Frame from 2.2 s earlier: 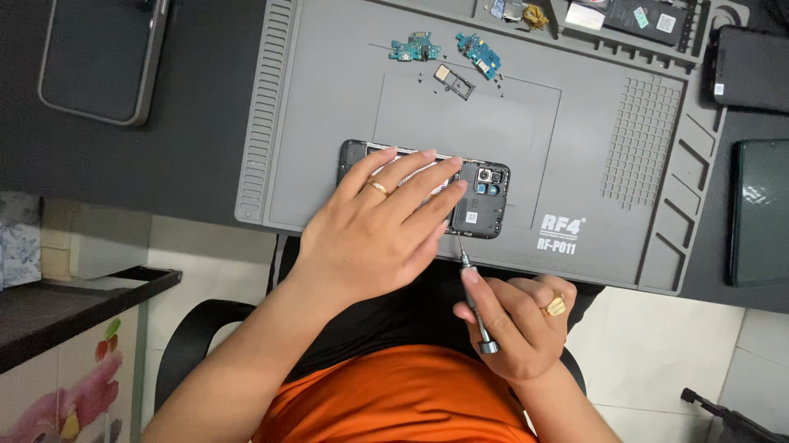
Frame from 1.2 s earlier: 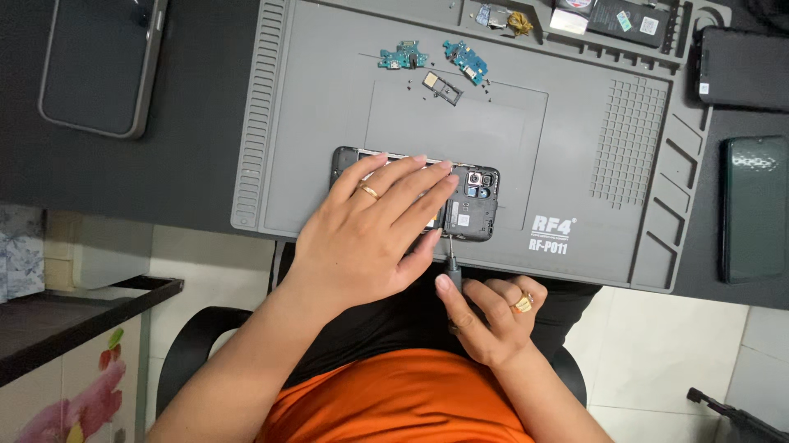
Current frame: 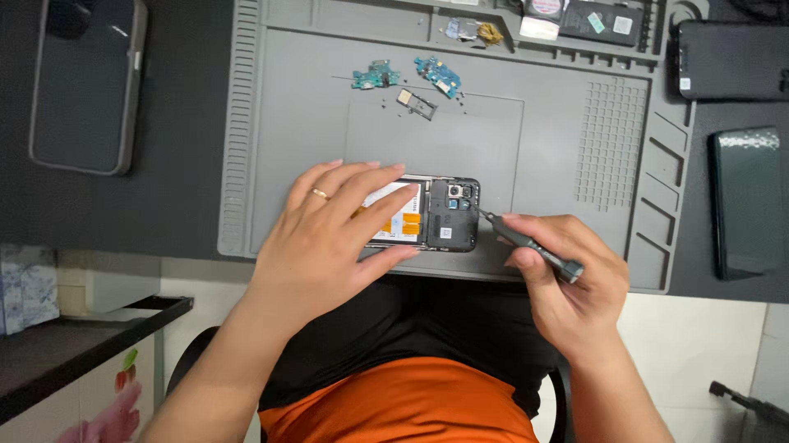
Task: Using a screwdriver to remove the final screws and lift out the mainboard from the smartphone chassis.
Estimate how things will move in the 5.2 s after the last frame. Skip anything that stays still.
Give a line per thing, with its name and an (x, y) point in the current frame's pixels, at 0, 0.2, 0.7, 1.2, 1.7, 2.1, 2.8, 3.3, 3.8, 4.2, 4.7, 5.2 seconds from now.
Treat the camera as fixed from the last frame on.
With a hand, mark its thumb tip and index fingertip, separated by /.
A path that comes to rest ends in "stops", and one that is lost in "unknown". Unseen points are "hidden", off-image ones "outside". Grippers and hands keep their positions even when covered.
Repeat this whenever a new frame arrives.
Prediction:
gray precision screwdriver: (533, 245) (533, 245) (534, 245) (534, 199) (496, 142) (527, 127) (571, 114) (573, 115) (516, 155) (529, 142) (566, 152) (452, 264)
opened smartphone chassis: (394, 212) (394, 212) (394, 212) (394, 212) (394, 212) (390, 213) (401, 162) (400, 147) (383, 210) stops
black plastic mainboard cover: (454, 215) (454, 215) (454, 215) (454, 215) (454, 215) (446, 217) (465, 162) (461, 145) (438, 213) stops
left hand: (416, 254)/(409, 196) (418, 256)/(410, 196) (421, 254)/(411, 193) (424, 244)/(410, 192) (419, 242)/(405, 189) (409, 248)/(423, 200) (409, 185)/(410, 163) (405, 171)/(379, 168) (412, 250)/(410, 207) (408, 257)/(399, 200) (374, 261)/(347, 169) (377, 266)/(274, 144)
right hand: (525, 253)/(512, 230) (526, 253)/(513, 230) (526, 254)/(515, 230) (526, 206)/(509, 180) (488, 149)/(481, 129) (526, 130)/(513, 116) (588, 114)/(561, 100) (591, 116)/(555, 107) (514, 148)/(496, 158) (533, 137)/(512, 142) (542, 149)/(554, 182) (432, 245)/(444, 250)

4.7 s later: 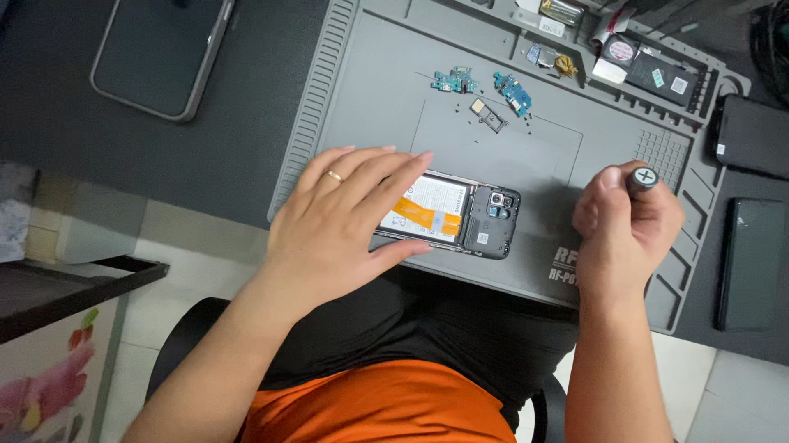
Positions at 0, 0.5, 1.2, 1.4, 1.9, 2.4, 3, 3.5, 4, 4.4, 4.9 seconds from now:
gray precision screwdriver: (629, 187) (500, 272) (444, 312) (441, 313) (467, 315) (634, 227) (562, 316) (526, 328) (499, 336) (525, 327) (536, 315)
black plastic mainboard cover: (492, 221) (492, 221) (484, 221) (484, 220) (490, 221) (585, 163) (587, 136) stops
left hand: (427, 256)/(427, 162) (425, 262)/(384, 122) (409, 256)/(414, 140) (405, 255)/(419, 147) (405, 255)/(421, 151) (412, 255)/(425, 157) (427, 251)/(434, 175) (421, 256)/(430, 182) (419, 256)/(427, 184) (420, 255)/(428, 184) (428, 248)/(437, 206)
right hand: (607, 180)/(610, 213) (483, 251)/(495, 258) (444, 279)/(471, 289) (447, 277)/(473, 290) (474, 275)/(477, 280) (639, 216)/(598, 171) (515, 316)/(480, 261) (483, 328)/(472, 253) (459, 333)/(468, 249) (500, 310)/(473, 258) (509, 279)/(504, 259)

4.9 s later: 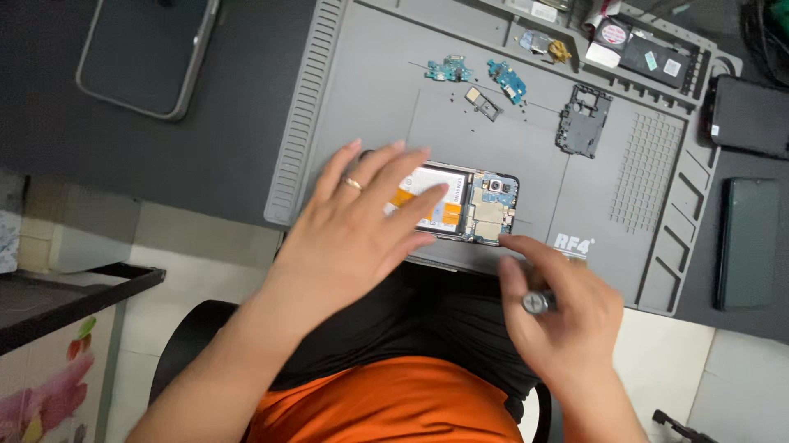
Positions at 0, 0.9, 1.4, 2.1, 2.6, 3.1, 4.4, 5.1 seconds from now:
gray precision screwdriver: (540, 300) (503, 238) (501, 301) (489, 305) (488, 308) (489, 307) (483, 299) (480, 299)
left hand: (431, 239)/(438, 196) (460, 245)/(468, 184) (463, 246)/(467, 181) (459, 241)/(486, 196) (462, 246)/(481, 198) (466, 252)/(470, 205) (460, 248)/(476, 208) (463, 243)/(473, 208)
right hand: (513, 266)/(507, 247) (482, 251)/(478, 245) (502, 264)/(484, 241) (507, 262)/(478, 245) (501, 261)/(477, 247) (503, 261)/(479, 247) (511, 263)/(481, 241) (498, 257)/(477, 240)

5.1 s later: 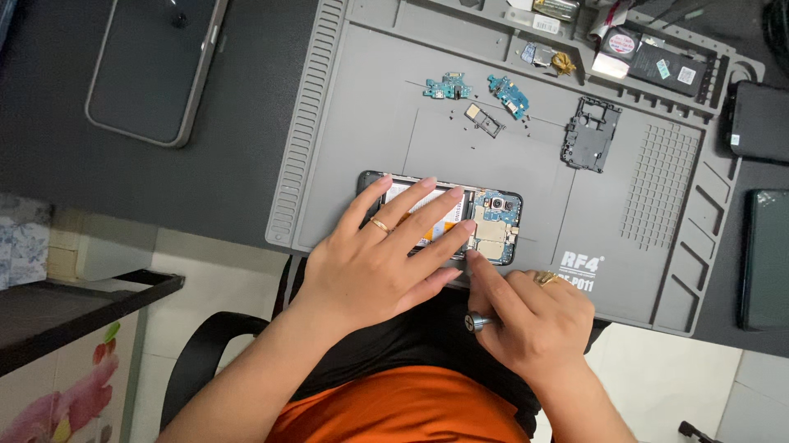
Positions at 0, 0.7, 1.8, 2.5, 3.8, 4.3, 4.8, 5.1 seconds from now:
gray precision screwdriver: (478, 321) (480, 321) (477, 313) (483, 302) (597, 254) (560, 225) (528, 200) (511, 187)
smartphone in gray case: (158, 60) (158, 60) (158, 60) (158, 60) (158, 65) (189, 58) outside outside
left hand: (459, 266)/(468, 230) (460, 265)/(467, 230) (455, 263)/(474, 233) (211, 142)/(112, 59) (208, 138)/(74, 39) (227, 155)/outside (454, 138)/outside (542, 27)/outside
right hand: (498, 278)/(476, 260) (497, 277)/(475, 261) (499, 273)/(479, 255) (499, 262)/(487, 236) (571, 248)/(562, 217) (546, 210)/(537, 194) (533, 134)/(530, 64) (560, 30)/outside

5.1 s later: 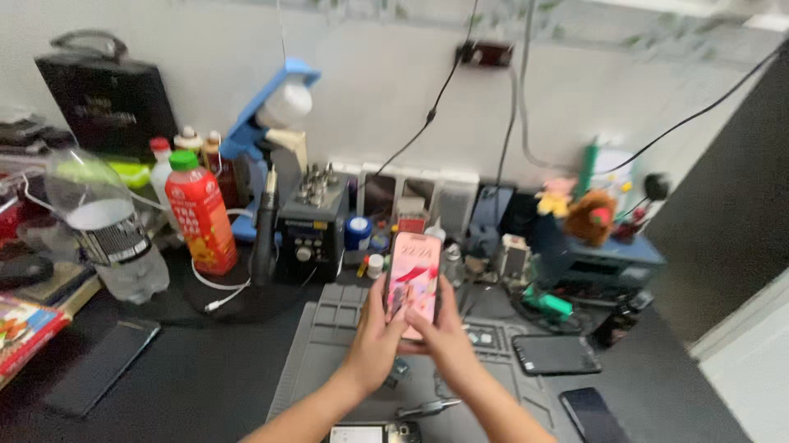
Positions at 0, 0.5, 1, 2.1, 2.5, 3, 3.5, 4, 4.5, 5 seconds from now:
smartphone in gray case: (413, 285) (411, 293) (416, 295) (423, 293) stops
left hand: (405, 318)/(390, 280) (390, 292)/(402, 287) (391, 286)/(405, 281) (395, 289)/(407, 296) (416, 308)/(406, 300) (404, 296)/(409, 294) (402, 297)/(407, 299) (397, 292)/(407, 299) stops
right hand: (409, 319)/(432, 280) (418, 317)/(424, 291) (412, 346)/(433, 290) (429, 343)/(439, 295) (424, 342)/(436, 293) (426, 344)/(436, 299) (428, 351)/(440, 305) (427, 348)/(440, 308) stops

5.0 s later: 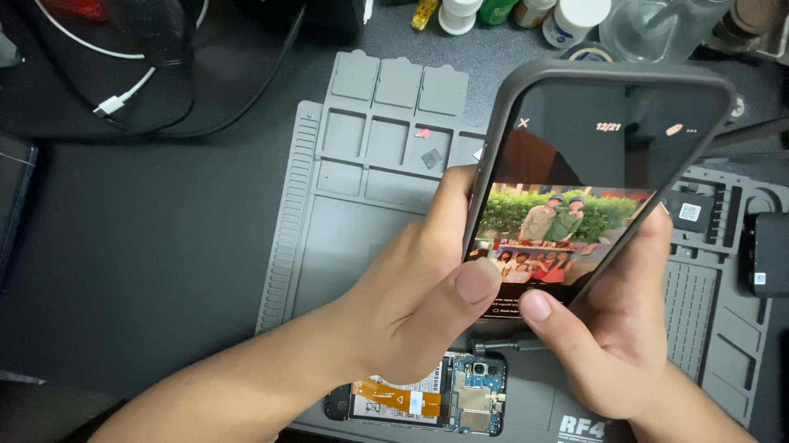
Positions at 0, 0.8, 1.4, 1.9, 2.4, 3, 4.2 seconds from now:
left hand: (491, 273)/(515, 196) (483, 275)/(516, 195) (486, 273)/(518, 199) (487, 275)/(516, 202) (484, 280)/(515, 200) (475, 281)/(522, 191) (489, 291)/(520, 193)
right hand: (537, 303)/(591, 212) (537, 300)/(593, 205) (532, 302)/(591, 202) (535, 298)/(588, 209) (535, 297)/(590, 201) (563, 297)/(604, 191) (534, 321)/(591, 198)

